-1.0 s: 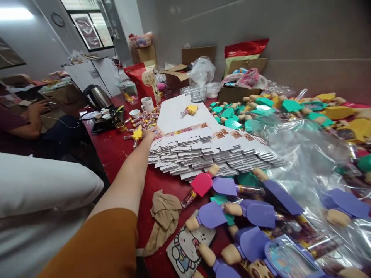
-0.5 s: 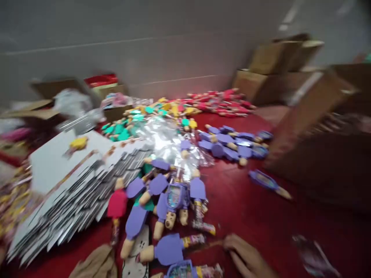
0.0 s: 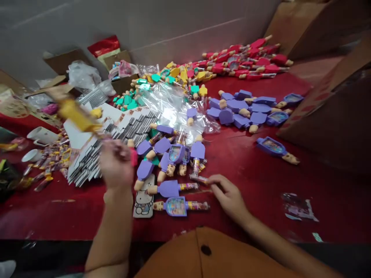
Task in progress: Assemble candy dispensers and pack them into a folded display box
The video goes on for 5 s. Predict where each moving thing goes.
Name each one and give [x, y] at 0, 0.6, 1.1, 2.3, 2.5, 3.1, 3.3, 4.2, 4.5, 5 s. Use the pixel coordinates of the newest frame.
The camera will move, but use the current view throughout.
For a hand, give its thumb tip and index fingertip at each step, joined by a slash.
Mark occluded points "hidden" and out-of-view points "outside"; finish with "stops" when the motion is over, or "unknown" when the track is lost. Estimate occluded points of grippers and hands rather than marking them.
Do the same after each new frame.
yellow candy dispenser: [78, 116] [233, 152] [211, 177] [263, 121] [269, 123] stops
purple candy dispenser with tube: [198, 151] [198, 151] hidden [197, 146] [195, 143] [179, 189] [152, 156] [197, 156] [210, 157] [255, 154]
purple dispenser body: [192, 114] [192, 114] [192, 114] [192, 114] [192, 114] [192, 114] [192, 114] [208, 124] [218, 130] [247, 225]
candy tube with yellow cap: hidden hidden hidden hidden hidden [205, 165] [216, 164] [223, 159] [244, 164] [289, 235]
candy tube with yellow cap: [199, 178] [221, 198] hidden hidden [200, 177] stops
left hand: [116, 136]/[127, 135] [219, 185]/[236, 206] [211, 155]/[214, 157] [205, 154]/[200, 142] [209, 149]/[202, 135] [180, 177]/[183, 172] [157, 146]/[152, 144] unknown
right hand: [210, 183]/[207, 185] [229, 182]/[212, 179] [212, 206]/[208, 195] [259, 136]/[267, 124] [233, 154]/[231, 150] [210, 170]/[210, 167] [219, 171]/[219, 166] [226, 163]/[222, 156] [247, 171]/[241, 163] [301, 247]/[280, 228]

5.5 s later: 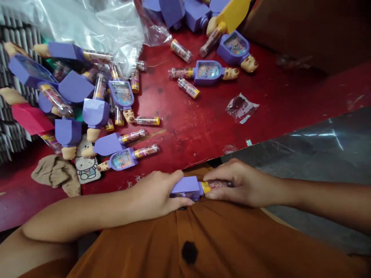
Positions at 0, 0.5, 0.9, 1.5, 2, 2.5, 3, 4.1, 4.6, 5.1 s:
purple dispenser body: [185, 188] [186, 180] [166, 139] [160, 118] stops
purple dispenser body: [234, 48] [234, 48] [234, 48] [229, 42] [148, 127] [181, 169] [187, 185] [172, 157] [122, 99] [130, 99]
purple dispenser body: hidden hidden hidden hidden hidden hidden hidden hidden outside [165, 105]
candy tube with yellow cap: [214, 185] [209, 180] [189, 135] [187, 118] stops
candy tube with yellow cap: [188, 87] [188, 87] [188, 87] [188, 87] [179, 101] [204, 163] [213, 183] [187, 152] [171, 124] [156, 99]
left hand: [191, 203]/[183, 190] [191, 189]/[181, 181] [163, 150]/[159, 140] [205, 110]/[186, 95] [147, 127]/[154, 119] [189, 184]/[184, 175] [192, 195]/[188, 187] [177, 160]/[173, 154] [118, 96]/[106, 84] [156, 109]/[153, 84]
right hand: [206, 197]/[215, 198] [205, 183]/[211, 176] [198, 132]/[198, 125] [234, 63]/[233, 76] [187, 89]/[180, 92] [209, 163]/[204, 156] [209, 190]/[216, 185] [185, 146]/[195, 148] [186, 13]/outside [160, 97]/[152, 76]

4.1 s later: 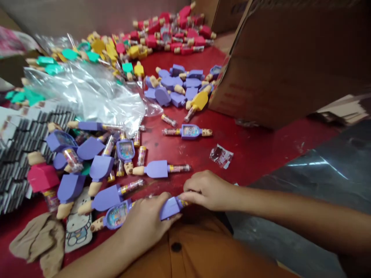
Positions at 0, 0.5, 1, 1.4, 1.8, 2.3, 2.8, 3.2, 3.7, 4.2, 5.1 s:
purple dispenser body: [170, 207] [127, 154] [135, 153] [141, 153] stops
purple dispenser body: hidden [189, 90] [167, 167] [142, 171] [181, 204] [196, 253] [190, 230] [187, 240] [144, 165] [152, 162] [152, 162]
purple dispenser body: hidden hidden [191, 95] [191, 95] [191, 95] [191, 95] [191, 95] [191, 95] [191, 95] [190, 94] [94, 175]
candy tube with yellow cap: [184, 201] [168, 175] [156, 154] [146, 138] stops
candy tube with yellow cap: [169, 120] [169, 120] [169, 120] [166, 116] [204, 200] [220, 247] [214, 227] [210, 234] [159, 152] [167, 149] [167, 149]
left hand: [175, 212]/[170, 204] [128, 159]/[120, 150] [155, 167]/[154, 153] [145, 183]/[143, 174] [186, 226]/[185, 214] [195, 263]/[190, 250] [189, 247]/[181, 232] [184, 251]/[176, 238] [136, 169]/[128, 160] [133, 172]/[137, 175] [91, 173]/[110, 173]
right hand: [180, 197]/[189, 198] [173, 102]/[174, 91] [158, 163]/[153, 146] [165, 125]/[166, 121] [207, 211]/[200, 201] [210, 256]/[203, 241] [199, 235]/[208, 226] [195, 247]/[205, 246] [172, 103]/[173, 97] [181, 105]/[182, 95] [140, 131]/[141, 130]

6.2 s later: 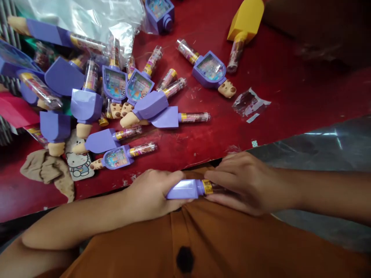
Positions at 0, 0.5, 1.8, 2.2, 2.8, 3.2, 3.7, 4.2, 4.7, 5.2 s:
purple dispenser body: [183, 189] [177, 178] [109, 84] stops
purple dispenser body: [159, 13] [159, 13] outside [116, 102] [152, 131] [176, 154] [187, 187] [184, 193] [179, 176] [120, 79]
candy tube with yellow cap: [212, 187] [206, 176] [126, 61] stops
candy tube with yellow cap: [167, 80] [167, 80] [167, 80] [167, 80] [235, 14] [205, 145] [213, 190] [210, 194] [203, 175] [140, 53]
left hand: [187, 199]/[184, 190] [182, 188]/[174, 176] [83, 97]/[46, 70] [124, 103]/[105, 86] [151, 142]/[150, 127] [189, 175]/[180, 152] [198, 207]/[183, 191] [195, 208]/[184, 188] [186, 194]/[170, 179] [84, 94]/[50, 67]
right hand: [208, 194]/[214, 190] [201, 183]/[208, 174] outside [153, 71]/[142, 68] [203, 38]/[207, 24] [212, 155]/[202, 139] [216, 197]/[214, 187] [203, 200]/[201, 195] [190, 190]/[198, 187] [164, 15]/[168, 14]

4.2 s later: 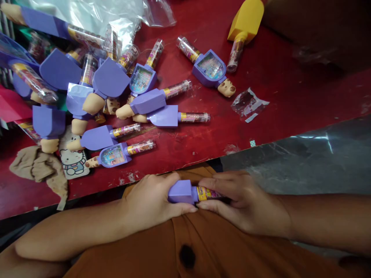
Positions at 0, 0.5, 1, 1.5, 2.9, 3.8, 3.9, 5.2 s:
purple dispenser body: [182, 192] [177, 175] [121, 76] [182, 60] stops
purple dispenser body: hidden hidden hidden hidden [32, 151] [168, 187] [169, 189] [165, 182]
candy tube with yellow cap: [209, 193] [201, 174] [142, 52] [182, 35] stops
candy tube with yellow cap: hidden hidden hidden hidden [106, 104] [192, 190] [189, 191] [176, 182]
left hand: [193, 207]/[182, 187] [184, 193]/[168, 178] [80, 85]/[44, 54] [88, 92]/[90, 66] outside/[29, 137] [180, 207]/[169, 193] [179, 208]/[169, 194] [162, 192]/[155, 181]
right hand: [202, 199]/[200, 193] [189, 188]/[197, 186] [166, 11]/[169, 11] unknown

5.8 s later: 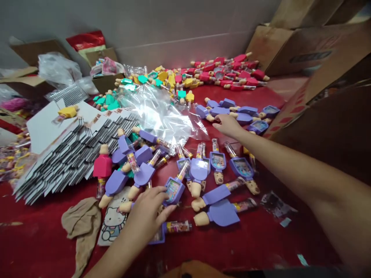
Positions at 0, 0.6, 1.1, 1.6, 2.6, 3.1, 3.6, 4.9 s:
purple dispenser body: [220, 112] [153, 164] [124, 223] [211, 262] outside outside outside [175, 194]
candy tube with yellow cap: hidden hidden [161, 163] [240, 252] outside outside outside hidden
left hand: [171, 205]/[170, 200] [151, 191]/[149, 169] [127, 221]/[145, 207] outside/[210, 253] outside outside outside/[193, 277] [144, 190]/[153, 179]
right hand: [213, 125]/[213, 122] [178, 160]/[176, 152] [165, 166]/[164, 162] [241, 265]/[228, 243] outside outside outside [171, 184]/[165, 181]

